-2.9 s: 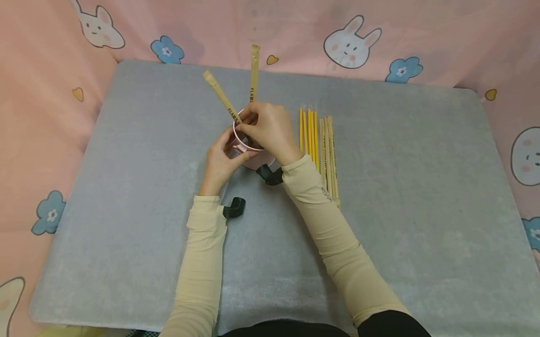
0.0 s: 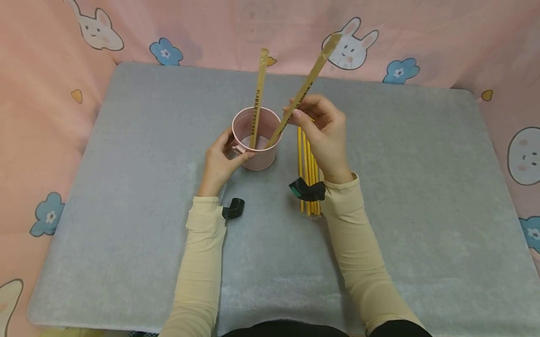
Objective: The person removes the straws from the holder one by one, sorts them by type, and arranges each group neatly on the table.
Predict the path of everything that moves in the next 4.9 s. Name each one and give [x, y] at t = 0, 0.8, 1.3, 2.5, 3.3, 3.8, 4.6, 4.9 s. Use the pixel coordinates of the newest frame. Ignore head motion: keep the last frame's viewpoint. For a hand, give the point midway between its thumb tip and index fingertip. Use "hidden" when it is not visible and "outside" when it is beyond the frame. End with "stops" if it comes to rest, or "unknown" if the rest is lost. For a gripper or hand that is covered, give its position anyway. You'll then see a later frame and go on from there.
brown paper-wrapped straw: [305, 89] [351, 91] [364, 87] [362, 109] [343, 144] [343, 155] [339, 162] [339, 163]
right hand: [299, 110] [338, 100] [354, 100] [363, 119] [351, 143] [350, 150] [346, 154] [346, 155]

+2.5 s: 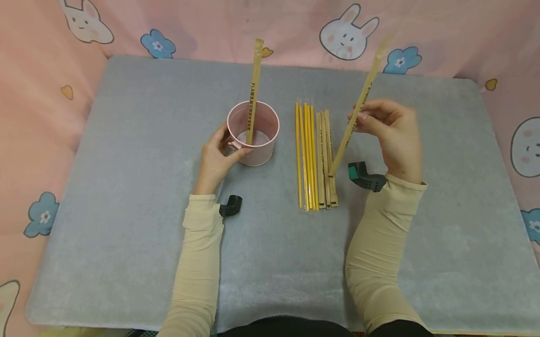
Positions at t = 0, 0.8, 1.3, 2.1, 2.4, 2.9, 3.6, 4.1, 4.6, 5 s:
brown paper-wrapped straw: [360, 103] [342, 139] [341, 149] [338, 157] stops
right hand: [362, 113] [350, 137] [349, 144] [345, 149] stops

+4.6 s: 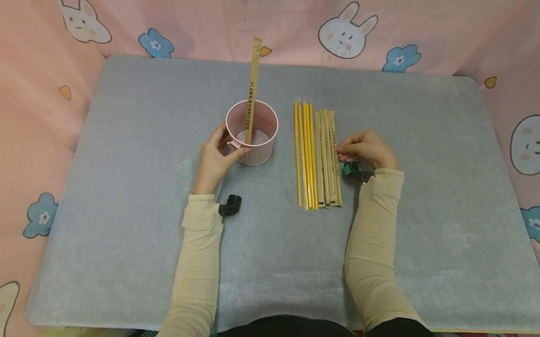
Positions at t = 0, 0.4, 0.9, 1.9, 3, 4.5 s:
brown paper-wrapped straw: [252, 91] [252, 91] [252, 91] [252, 91] [252, 91] [266, 88]
right hand: [344, 150] [344, 149] [346, 142] [327, 119] [275, 95] [271, 87]

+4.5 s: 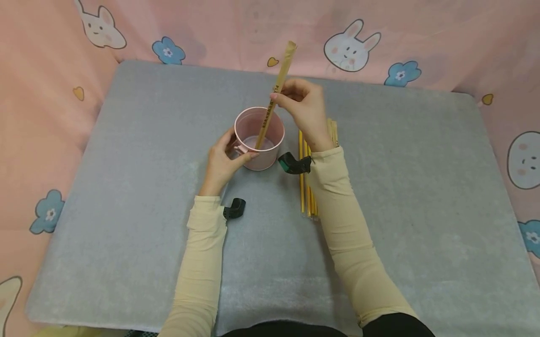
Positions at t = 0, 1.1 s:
brown paper-wrapped straw: [275, 95] [316, 82]
right hand: [280, 95] [320, 81]

